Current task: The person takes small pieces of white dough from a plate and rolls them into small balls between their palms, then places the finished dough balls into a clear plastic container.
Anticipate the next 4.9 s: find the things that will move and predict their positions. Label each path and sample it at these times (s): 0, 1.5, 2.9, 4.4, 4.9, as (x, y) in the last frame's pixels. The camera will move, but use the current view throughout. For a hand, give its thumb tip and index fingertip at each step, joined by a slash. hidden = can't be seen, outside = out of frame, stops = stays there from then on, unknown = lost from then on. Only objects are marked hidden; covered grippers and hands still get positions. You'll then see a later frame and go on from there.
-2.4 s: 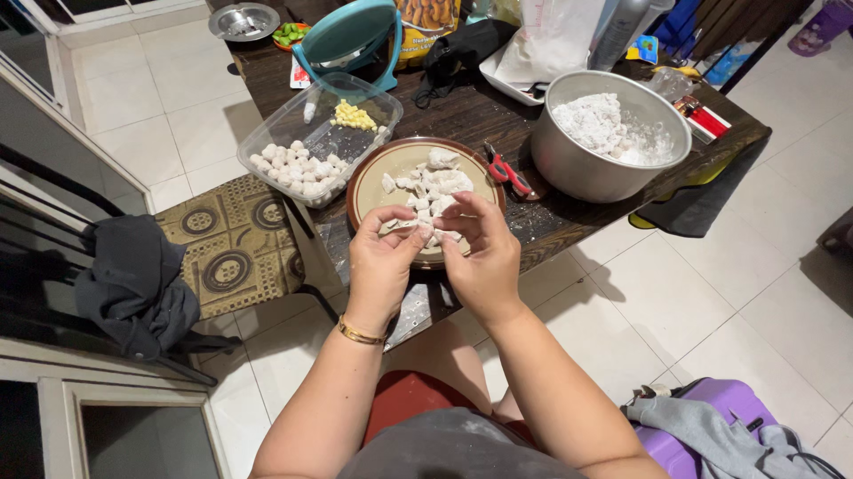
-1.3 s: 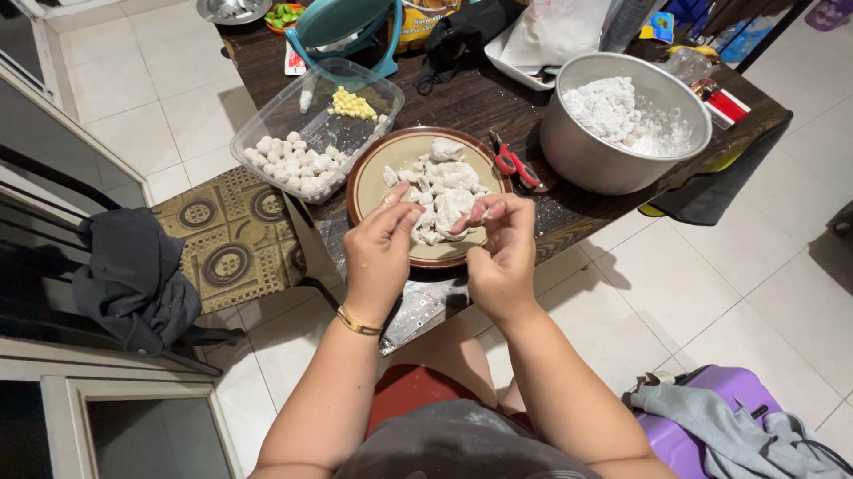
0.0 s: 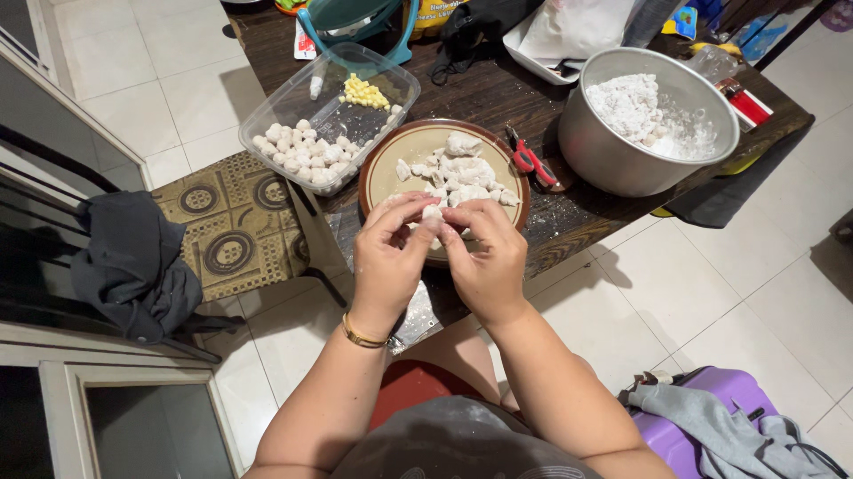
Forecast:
small white dough ball: (432, 214) (397, 207) (411, 210) (442, 229) (446, 223)
left hand: (433, 223)/(432, 204) (400, 217)/(415, 195) (423, 229)/(419, 210) (383, 218)/(427, 211) (372, 205)/(413, 191)
right hand: (445, 224)/(448, 212) (462, 242)/(456, 218) (445, 230)/(432, 196) (439, 241)/(445, 217) (440, 238)/(450, 213)

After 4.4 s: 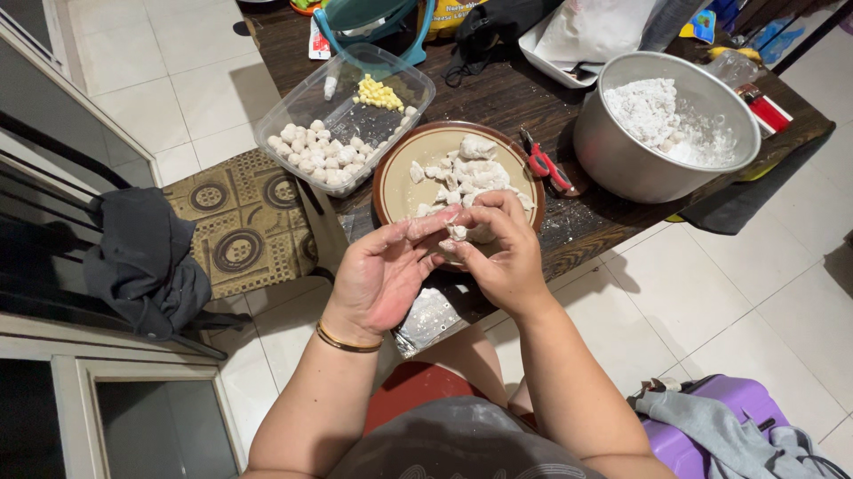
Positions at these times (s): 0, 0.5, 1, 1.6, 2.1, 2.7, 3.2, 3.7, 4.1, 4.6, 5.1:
small white dough ball: (457, 233) (461, 227) (428, 252) hidden hidden hidden hidden (446, 269) (444, 259) (516, 223) (527, 236)
left hand: (399, 221)/(443, 215) (387, 208)/(428, 194) (425, 217)/(431, 185) (344, 204)/(421, 163) (405, 225)/(452, 181) (337, 222)/(402, 174) (398, 242)/(442, 199) (399, 230)/(466, 221) (368, 224)/(445, 200) (433, 246)/(453, 216) (506, 254)/(519, 231)
right hand: (453, 245)/(460, 221) (455, 242)/(466, 217) (425, 262)/(446, 189) (375, 324)/(348, 219) (424, 256)/(416, 153) (360, 333)/(345, 225) (389, 304)/(376, 188) (526, 193)/(512, 127) (450, 274)/(461, 203) (532, 212)/(510, 207) (537, 230)/(510, 212)

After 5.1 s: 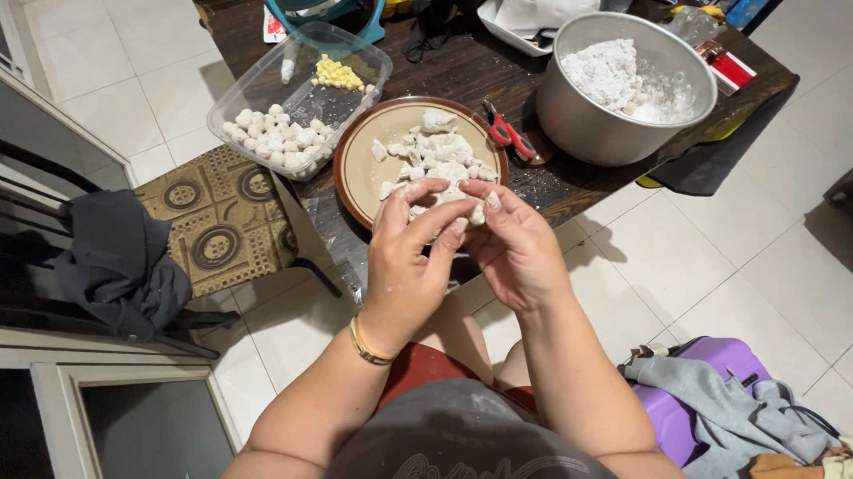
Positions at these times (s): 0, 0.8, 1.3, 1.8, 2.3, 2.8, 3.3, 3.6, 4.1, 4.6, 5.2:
small white dough ball: (484, 208) (476, 213) (470, 211) (440, 220) (435, 210) (430, 208) (409, 234) hidden hidden hidden (411, 277)
left hand: (458, 226)/(467, 201) (460, 240)/(463, 214) (446, 246)/(449, 227) (420, 227)/(420, 214) (417, 244)/(425, 200) (379, 236)/(383, 181) (359, 200)/(381, 171) (332, 276)/(380, 173) (340, 290)/(345, 187) (363, 280)/(407, 201) (369, 220)/(430, 213)
right hand: (491, 200)/(466, 185) (475, 209)/(486, 167) (471, 209)/(482, 159) (442, 222)/(444, 177) (442, 211)/(428, 202) (443, 210)/(431, 202) (407, 230)/(403, 197) (325, 319)/(294, 223) (325, 314)/(322, 209) (338, 290)/(321, 186) (398, 258)/(389, 158)

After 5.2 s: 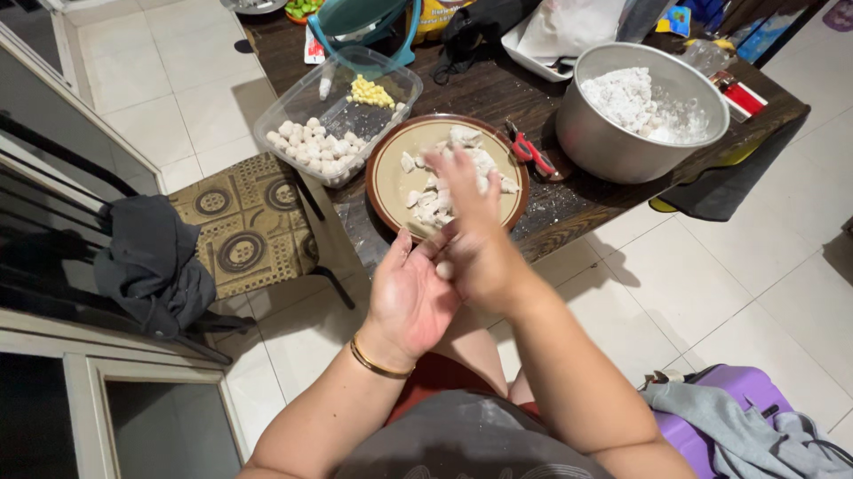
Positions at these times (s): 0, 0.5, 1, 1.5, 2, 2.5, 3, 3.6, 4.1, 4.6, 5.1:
small white dough ball: (444, 270) (480, 235) (519, 236) (525, 235) (527, 231) (668, 115) hidden hidden hidden hidden hidden
small white dough piece: (508, 185) (508, 185) (508, 185) (508, 185) (508, 185) (508, 185) (508, 185) (499, 185) (500, 181) (510, 167) (482, 176)
left hand: (405, 218)/(463, 213) (423, 203)/(481, 191) (515, 228)/(510, 200) (517, 227)/(507, 186) (531, 231)/(512, 177) (468, 179)/(447, 138) (449, 174)/(443, 147) (441, 182)/(439, 181) (474, 197)/(462, 202) (458, 188)/(462, 171) (458, 181)/(445, 149)
right hand: (438, 247)/(431, 159) (481, 252)/(479, 188) (524, 245)/(538, 174) (527, 245)/(546, 177) (533, 241)/(543, 179) (659, 117)/(668, 102) (646, 88)/(651, 72) (505, 186)/(509, 171) (503, 185)/(510, 176) (513, 165)/(507, 156) (497, 172)/(485, 162)

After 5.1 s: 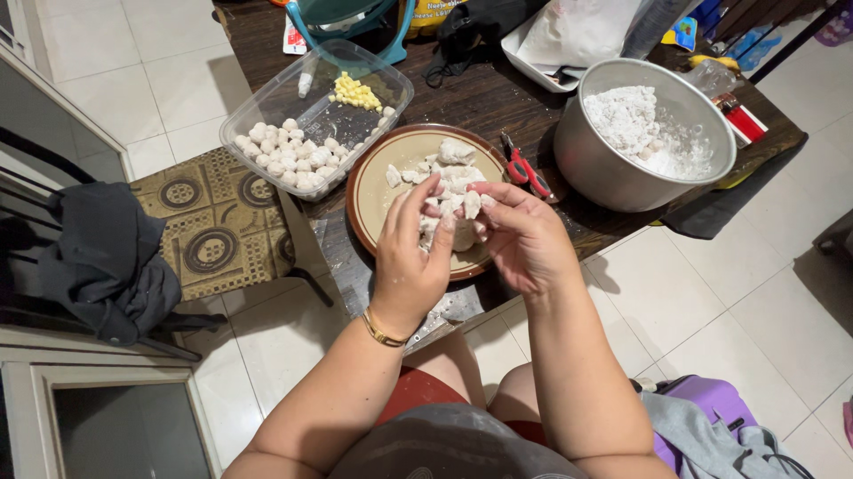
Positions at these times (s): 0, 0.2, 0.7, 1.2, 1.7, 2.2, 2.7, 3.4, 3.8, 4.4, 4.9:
small white dough piece: (472, 204) (460, 209) (401, 203) (384, 206) (376, 205) (378, 200) (435, 212) (479, 225) (471, 234) (460, 232) (447, 219)
small yellow filling piece: hidden hidden hidden hidden hidden (331, 99) (439, 207) (479, 221) hidden hidden hidden
left hand: (447, 218)/(433, 180) (456, 224)/(455, 188) (402, 218)/(394, 188) (388, 219)/(383, 192) (379, 212)/(376, 189) (377, 212)/(374, 187) (434, 228)/(432, 200) (431, 218)/(436, 203) (455, 220)/(458, 195) (457, 232)/(448, 211) (443, 227)/(440, 207)
right hand: (490, 202)/(476, 189) (477, 205)/(470, 191) (445, 125)/(446, 123) (341, 86)/(335, 84) (333, 98)/(328, 95) (335, 104)/(340, 99) (452, 224)/(449, 209) (483, 231)/(499, 193) (475, 237)/(490, 200) (468, 237)/(486, 196) (473, 238)/(497, 187)

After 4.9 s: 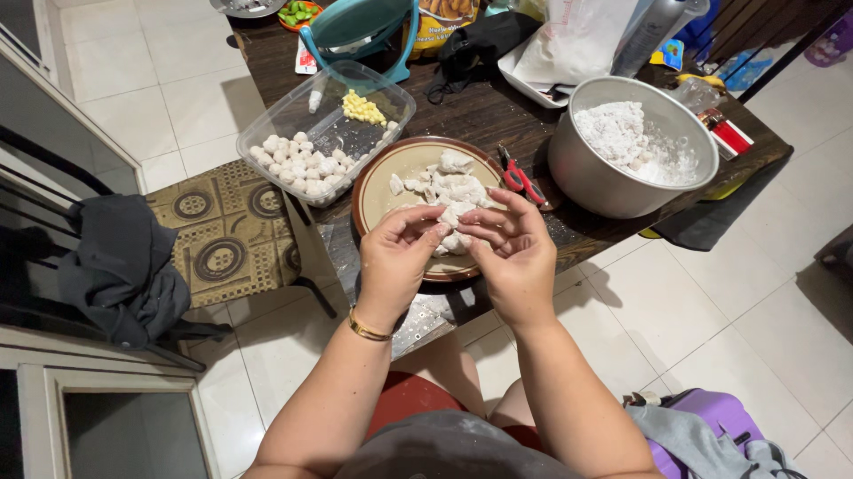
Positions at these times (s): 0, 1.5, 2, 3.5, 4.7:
small white dough piece: (446, 222) (465, 236) (463, 237) (462, 235) (453, 228)
left hand: (443, 230)/(440, 212) (454, 237)/(458, 231) (463, 243)/(454, 219) (457, 236)/(460, 211) (450, 234)/(460, 209)
right hand: (471, 241)/(493, 193) (478, 240)/(482, 228) (479, 239)/(482, 233) (472, 246)/(472, 233) (484, 263)/(461, 228)

